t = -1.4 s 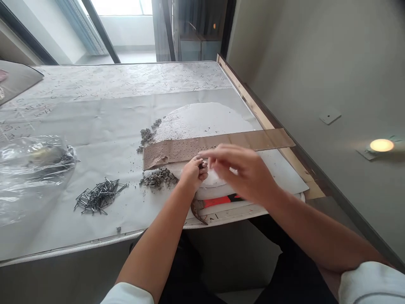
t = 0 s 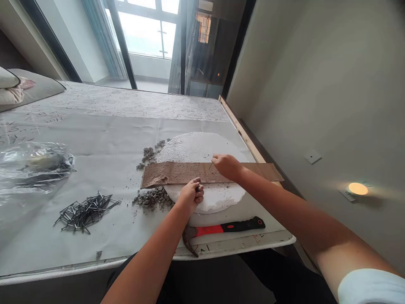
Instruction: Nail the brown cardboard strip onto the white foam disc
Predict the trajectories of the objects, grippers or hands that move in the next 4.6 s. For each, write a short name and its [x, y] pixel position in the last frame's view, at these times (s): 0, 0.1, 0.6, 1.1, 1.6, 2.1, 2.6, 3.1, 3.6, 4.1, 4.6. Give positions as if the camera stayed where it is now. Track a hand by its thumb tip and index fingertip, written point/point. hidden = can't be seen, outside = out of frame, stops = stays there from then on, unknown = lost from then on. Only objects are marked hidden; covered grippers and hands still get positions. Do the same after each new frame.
steel nail: hidden hidden hidden hidden hidden hidden hidden [216, 170] [207, 174] hidden hidden
right hand: [221, 165]/[217, 168] [217, 164]/[214, 169] [202, 186]/[203, 192] [216, 173]/[216, 175] [224, 164]/[221, 167] [205, 189]/[207, 193] [220, 171]/[220, 174] [221, 171]/[220, 173] [214, 168]/[212, 172] [217, 171]/[218, 175] [222, 173]/[221, 177]

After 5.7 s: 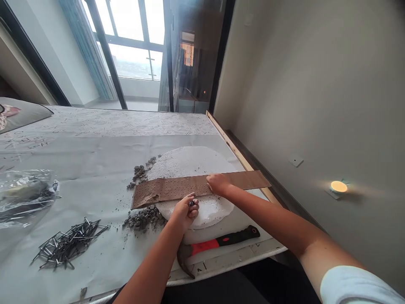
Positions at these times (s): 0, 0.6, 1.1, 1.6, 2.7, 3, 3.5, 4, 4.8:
handful of nails: [192, 203] [192, 204] [192, 206] [199, 218] hidden hidden hidden hidden hidden
left hand: [195, 198]/[194, 194] [194, 199]/[193, 194] [195, 198]/[194, 194] [205, 205]/[203, 209] [129, 246]/[129, 243] [125, 250]/[126, 243] [129, 248]/[132, 240] [133, 238]/[137, 235] [128, 245]/[134, 238]
right hand: [210, 184]/[211, 184] [214, 182]/[209, 182] [207, 178]/[205, 181] [206, 214]/[201, 210] outside outside outside [203, 280]/[198, 285] [232, 247]/[223, 239]

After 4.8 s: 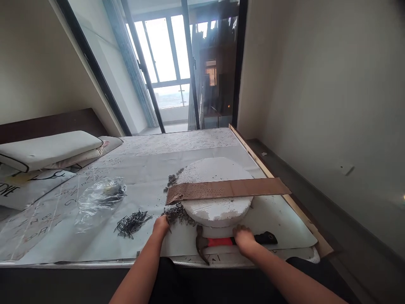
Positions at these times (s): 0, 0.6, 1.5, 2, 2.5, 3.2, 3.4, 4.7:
red and black claw hammer: [231, 241] [227, 235] [235, 206] [235, 207] [238, 207] [235, 199] [233, 199] [231, 203]
steel nail: hidden [172, 201] [205, 181] [206, 181] [209, 182] [209, 183] [209, 184] [203, 182]
left hand: [166, 226]/[169, 222] [169, 203]/[171, 202] [207, 181]/[207, 180] [208, 180]/[208, 185] [210, 181]/[211, 184] [209, 183]/[211, 186] [210, 184]/[211, 186] [200, 182]/[202, 181]
right hand: [242, 241]/[236, 234] [243, 244]/[236, 240] [229, 205]/[236, 213] [226, 206]/[235, 214] [227, 204]/[236, 211] [224, 200]/[233, 207] [222, 198]/[230, 205] [219, 202]/[227, 207]

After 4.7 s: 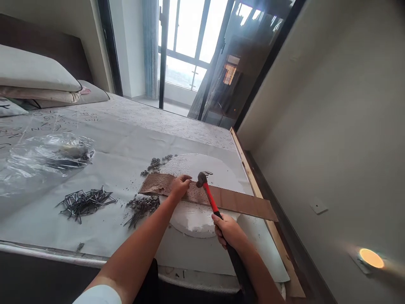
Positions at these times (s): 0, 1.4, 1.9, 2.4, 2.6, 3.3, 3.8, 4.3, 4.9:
red and black claw hammer: [218, 217] [229, 217] [230, 213] [229, 211] [229, 211] [231, 212] [227, 214] [230, 211] [221, 215]
steel nail: hidden [144, 204] [195, 182] [199, 185] [200, 185] [200, 185] [200, 188] hidden hidden
left hand: [189, 180]/[192, 179] [147, 205]/[146, 204] [200, 181]/[197, 185] [202, 183]/[201, 186] [202, 182]/[200, 187] [202, 184]/[199, 190] [201, 187]/[200, 190] [197, 185]/[197, 183] [179, 182]/[181, 179]
right hand: [209, 215]/[216, 223] [221, 212]/[225, 220] [222, 211]/[226, 219] [222, 211]/[226, 217] [221, 212]/[226, 218] [224, 214]/[229, 223] [222, 213]/[226, 222] [221, 210]/[226, 220] [215, 216]/[218, 223]

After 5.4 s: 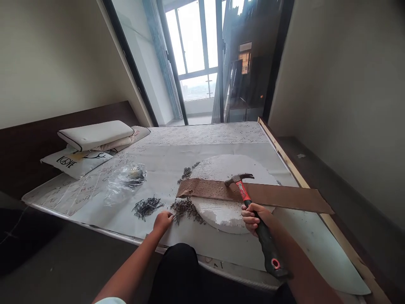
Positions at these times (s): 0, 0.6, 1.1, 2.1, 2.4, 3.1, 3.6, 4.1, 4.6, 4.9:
red and black claw hammer: [249, 207] [253, 206] [254, 205] [253, 202] [244, 205] [241, 206] [242, 207] [252, 204] stops
steel nail: hidden [170, 207] [208, 181] [223, 185] [224, 184] [222, 186] hidden hidden hidden hidden
left hand: [172, 216]/[173, 217] [173, 211]/[172, 210] [210, 183]/[210, 181] [224, 181]/[224, 184] [224, 182]/[224, 186] [223, 185]/[224, 187] [210, 179]/[213, 180] [172, 217]/[174, 218] [174, 215]/[176, 217] [192, 193]/[193, 195]
right hand: [246, 211]/[247, 208] [250, 209]/[250, 204] [249, 207]/[249, 204] [248, 211]/[251, 211] [242, 213]/[244, 213] [239, 215]/[242, 215] [237, 214]/[240, 213] [245, 204]/[250, 211] [248, 204]/[253, 207] [242, 203]/[250, 208]

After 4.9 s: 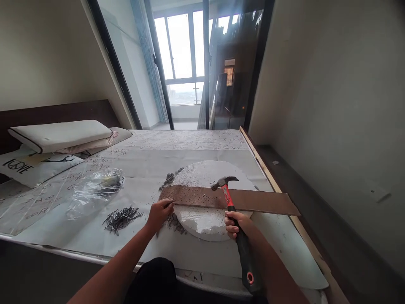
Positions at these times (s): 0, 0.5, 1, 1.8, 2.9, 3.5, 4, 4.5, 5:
steel nail: [172, 202] [206, 191] [207, 192] [208, 193] hidden hidden hidden hidden hidden
left hand: [174, 204]/[176, 205] [208, 188]/[209, 192] [208, 190]/[209, 193] [209, 191]/[210, 194] [163, 200]/[164, 198] [158, 232]/[156, 235] [156, 232]/[156, 233] [159, 231]/[158, 231] [177, 204]/[178, 206]
right hand: [224, 212]/[231, 217] [223, 216]/[229, 219] [226, 220]/[231, 224] [224, 220]/[228, 223] [220, 225]/[224, 226] [225, 215]/[234, 220] [226, 217]/[234, 220] [227, 217]/[234, 221] [228, 214]/[235, 217]

